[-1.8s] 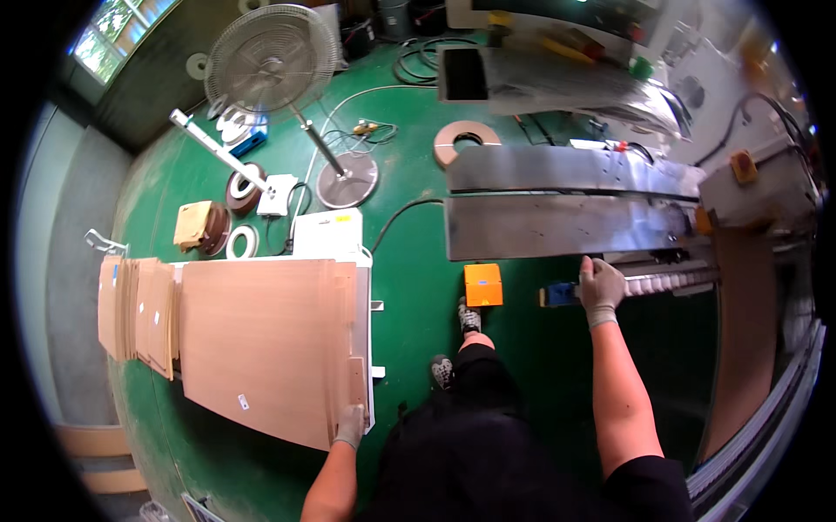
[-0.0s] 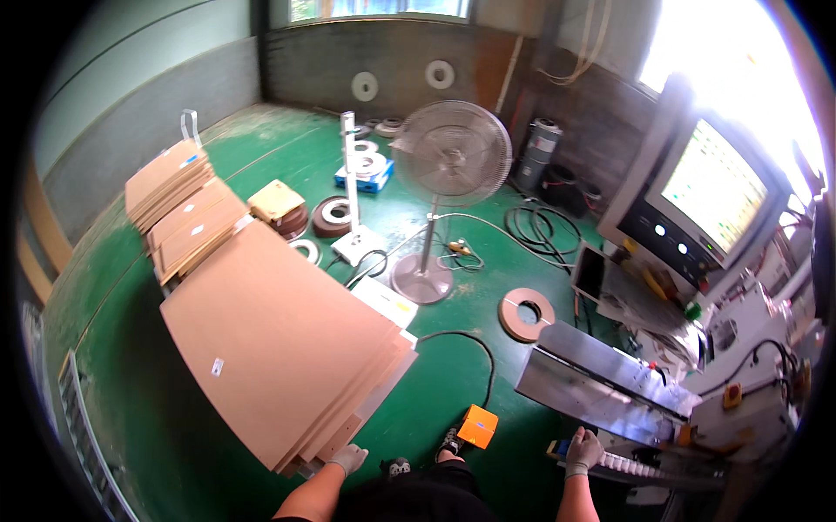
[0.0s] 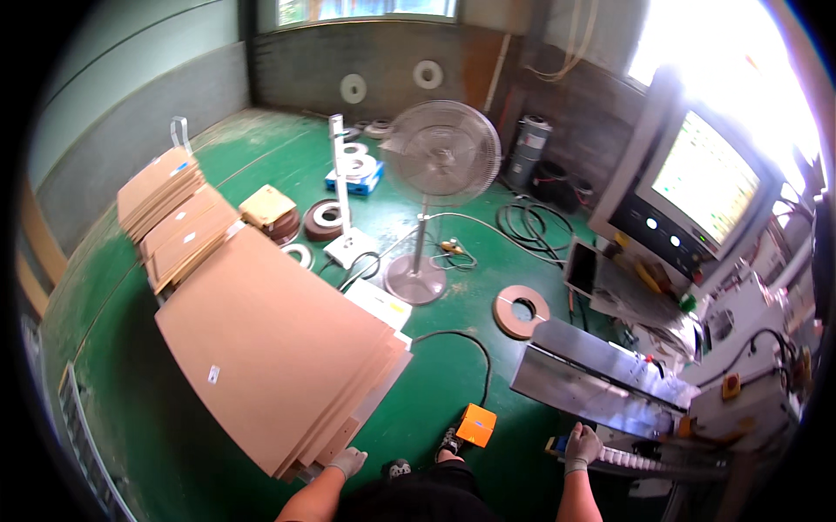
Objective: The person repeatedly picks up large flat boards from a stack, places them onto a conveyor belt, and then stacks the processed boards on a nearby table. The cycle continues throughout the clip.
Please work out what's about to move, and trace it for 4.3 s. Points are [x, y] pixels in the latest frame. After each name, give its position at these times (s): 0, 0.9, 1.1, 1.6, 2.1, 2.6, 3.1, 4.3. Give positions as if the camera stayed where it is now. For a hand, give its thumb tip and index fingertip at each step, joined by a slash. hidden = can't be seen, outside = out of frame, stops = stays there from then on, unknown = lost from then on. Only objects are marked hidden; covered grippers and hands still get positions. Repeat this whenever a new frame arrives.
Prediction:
large wood-grain board with white label: [268, 339] [268, 339] [268, 339] [268, 339] [268, 339] [268, 339] [260, 337] [255, 364]
left hand: [367, 456]/[359, 458] [339, 433]/[313, 418] [341, 435]/[313, 418] [335, 438]/[338, 414] [332, 437]/[343, 415] [335, 436]/[344, 413] [355, 441]/[356, 437] [210, 461]/[204, 459]
right hand: [579, 424]/[579, 436] [579, 423]/[579, 437] [580, 423]/[579, 437] [580, 423]/[579, 436] [581, 423]/[579, 435] [474, 439]/[477, 441] [377, 322]/[379, 308] [385, 413]/[400, 417]

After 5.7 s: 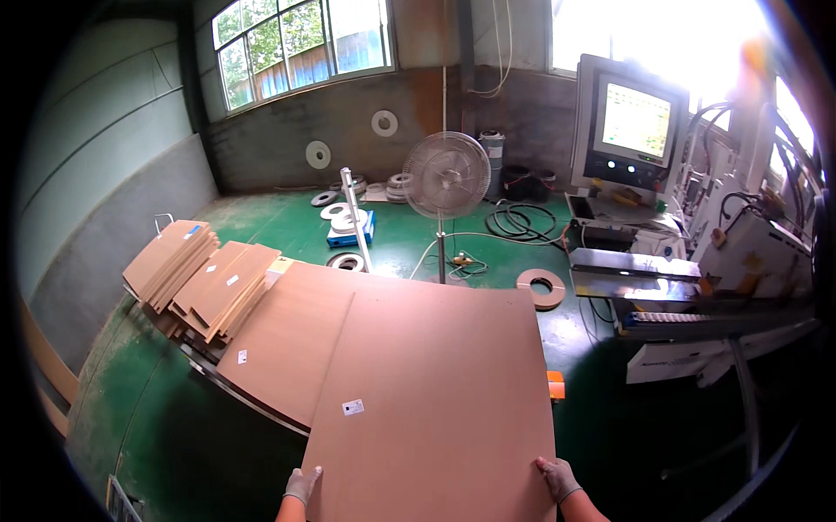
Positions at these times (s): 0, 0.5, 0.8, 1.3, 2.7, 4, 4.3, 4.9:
large wood-grain board with white label: [434, 411] [500, 429] [528, 426] [573, 424] [674, 388] [742, 381] [776, 377] [782, 355]
left hand: [321, 470]/[309, 475] [359, 477]/[360, 480] [368, 478]/[370, 480] [369, 484]/[373, 480] [521, 487]/[526, 488] [626, 470]/[616, 481] [660, 458]/[651, 472] [461, 514]/[451, 516]
right hand: [541, 458]/[539, 463] [613, 459]/[606, 466] [615, 460]/[609, 467] [649, 468]/[639, 468] [564, 515]/[548, 512] [649, 491]/[639, 490] [688, 475]/[685, 471] [719, 461]/[713, 454]

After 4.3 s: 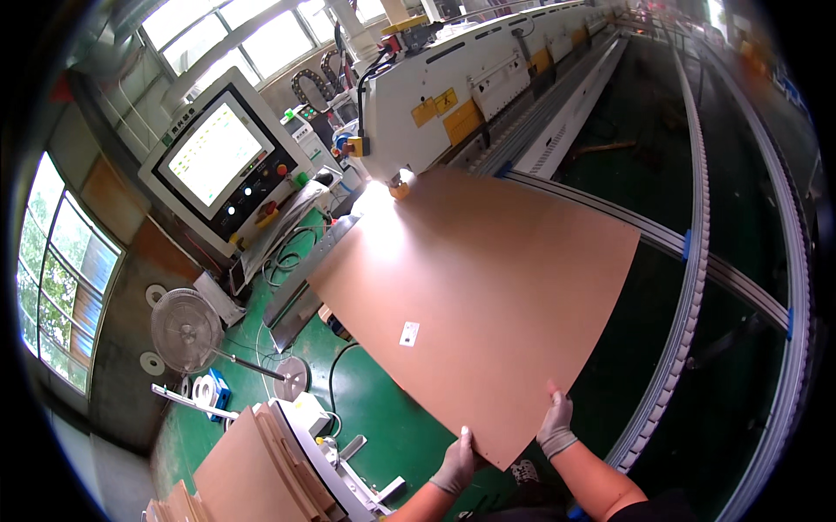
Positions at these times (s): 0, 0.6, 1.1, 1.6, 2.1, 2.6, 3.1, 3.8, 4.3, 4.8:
large wood-grain board with white label: [477, 298] [452, 255] [371, 332] stops
large wood-grain board with white label: [242, 479] [242, 479] [242, 479] [242, 479] [268, 493] outside outside [323, 489] [342, 463] [353, 449]
left hand: [466, 428]/[487, 431] outside [418, 496]/[420, 493] outside outside outside outside outside outside outside
right hand: [552, 385]/[547, 380] [593, 326]/[578, 321] [538, 375]/[539, 380] [518, 457]/[521, 456] [494, 480]/[497, 478] [380, 478]/[376, 468] [336, 476]/[349, 465] [364, 454]/[381, 459] [425, 450]/[447, 452] [453, 437]/[470, 437]

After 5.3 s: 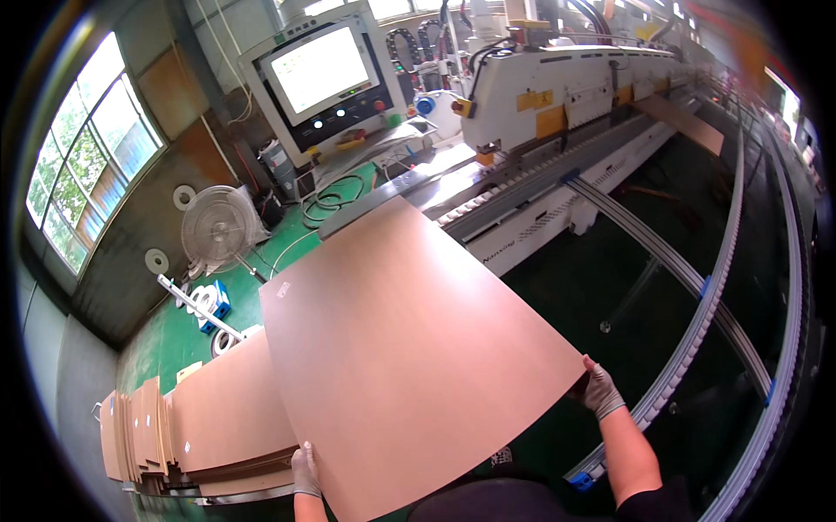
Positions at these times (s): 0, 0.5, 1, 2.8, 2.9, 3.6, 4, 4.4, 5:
large wood-grain board with white label: [405, 352] [435, 329] [481, 296] [580, 198] stops
long wood-grain board with white label: [229, 411] [229, 411] [229, 411] [229, 411] [229, 411] [229, 411] [234, 409] [236, 413] [263, 444]
left hand: [304, 443]/[316, 450] [318, 422]/[331, 426] [366, 398]/[381, 402] [383, 447]/[387, 454] [392, 458]/[386, 457] [310, 445]/[317, 449] [315, 439]/[330, 435] [324, 440]/[331, 437] [333, 515]/[346, 515]
right hand: [584, 358]/[566, 361] [492, 436]/[482, 452] [506, 422]/[497, 422] [503, 396]/[500, 403] [477, 434]/[476, 440] [501, 444]/[504, 445] [477, 459]/[481, 460] [480, 459]/[485, 460] [452, 437]/[462, 437]

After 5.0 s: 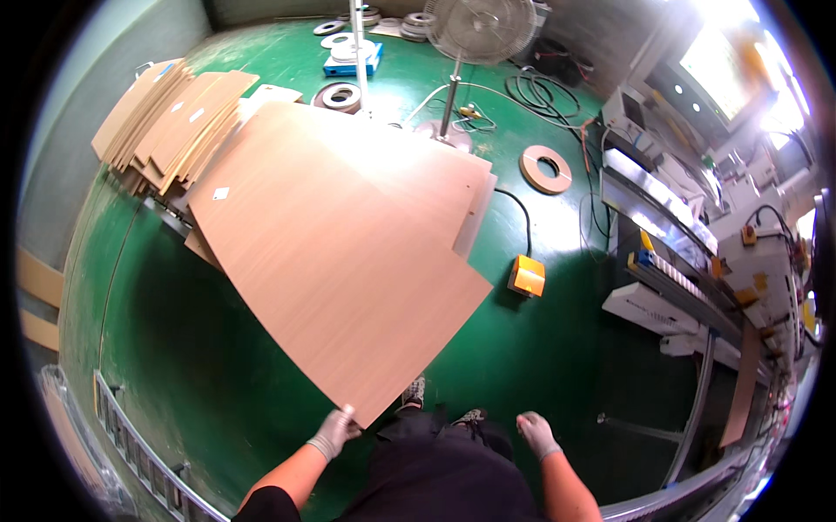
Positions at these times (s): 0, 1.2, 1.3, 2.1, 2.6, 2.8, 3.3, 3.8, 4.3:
long wood-grain board with white label: [333, 261] [361, 289] [366, 285] [630, 113] [667, 304] [636, 303] [619, 272] [625, 260] [629, 258]
left hand: [349, 403]/[357, 407] [295, 371]/[310, 370] [293, 368]/[308, 367] [355, 316]/[373, 325] [574, 181]/[534, 176] [593, 185]/[559, 177] [590, 169]/[569, 166] [586, 175]/[578, 159] [448, 215]/[441, 225]
right hand: [518, 418]/[518, 422] [470, 319]/[457, 324] [464, 312]/[465, 321] [623, 362]/[613, 344] [660, 397]/[653, 378] [637, 398]/[627, 379] [643, 372]/[634, 355] [648, 372]/[631, 368] [659, 367]/[642, 361]

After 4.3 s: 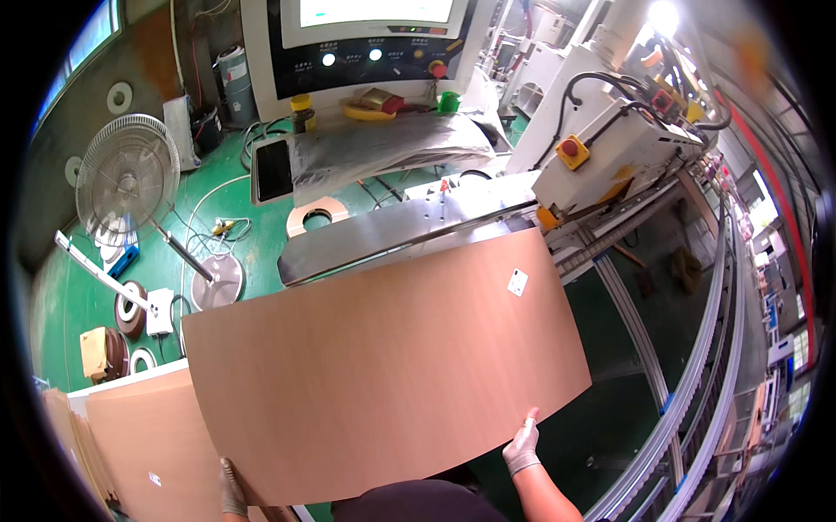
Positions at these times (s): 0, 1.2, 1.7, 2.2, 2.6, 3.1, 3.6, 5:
long wood-grain board with white label: [389, 372] [496, 294] [545, 297] [578, 284] [608, 271] [598, 252] [645, 271] [645, 271]
wood-grain board with drilled holes and label: [154, 450] [154, 450] [154, 450] [154, 450] [154, 450] [154, 450] [154, 450] [174, 472]
left hand: [218, 455]/[229, 448] [274, 459]/[271, 456] [355, 420]/[343, 424] [417, 321]/[388, 294] [456, 302]/[432, 278] [486, 323]/[464, 304] [482, 324]/[461, 307] outside
right hand: [537, 406]/[517, 402] [579, 347]/[561, 340] [599, 327]/[583, 318] [574, 350]/[550, 338] [580, 346]/[560, 333] [593, 338]/[577, 329] [559, 339]/[551, 342] [452, 462]/[454, 461]

